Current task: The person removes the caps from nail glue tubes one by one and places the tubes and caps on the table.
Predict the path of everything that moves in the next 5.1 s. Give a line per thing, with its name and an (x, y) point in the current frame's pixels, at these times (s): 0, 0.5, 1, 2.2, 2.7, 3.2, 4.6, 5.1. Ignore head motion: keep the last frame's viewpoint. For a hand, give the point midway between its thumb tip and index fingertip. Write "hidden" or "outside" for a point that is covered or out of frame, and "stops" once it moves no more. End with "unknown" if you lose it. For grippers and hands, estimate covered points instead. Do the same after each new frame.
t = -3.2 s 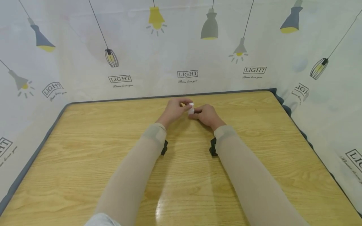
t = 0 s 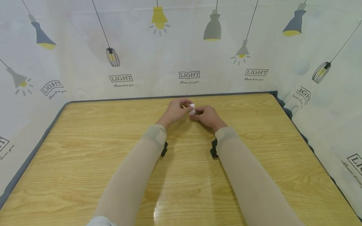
left hand: (193, 107) (194, 106) (194, 106) (194, 105) (194, 106) (193, 106) (186, 103) (184, 105)

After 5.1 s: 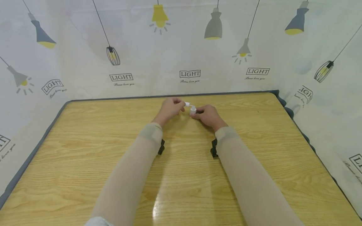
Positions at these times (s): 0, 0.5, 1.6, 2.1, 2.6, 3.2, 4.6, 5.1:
white brush cap: (187, 104) (186, 103) (184, 102) (182, 103) (181, 102) (178, 100) (182, 108) (185, 112)
left hand: (185, 105) (185, 103) (182, 103) (180, 103) (179, 103) (179, 98) (184, 108) (186, 112)

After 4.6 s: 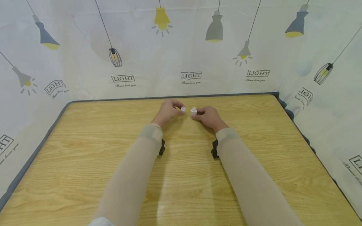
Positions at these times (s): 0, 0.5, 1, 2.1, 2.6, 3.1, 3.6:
left hand: (185, 110) (187, 113) (187, 115) (176, 110) (170, 110) (172, 110) (176, 115)
right hand: (192, 114) (193, 114) (192, 114) (203, 110) (213, 109) (208, 111) (205, 114)

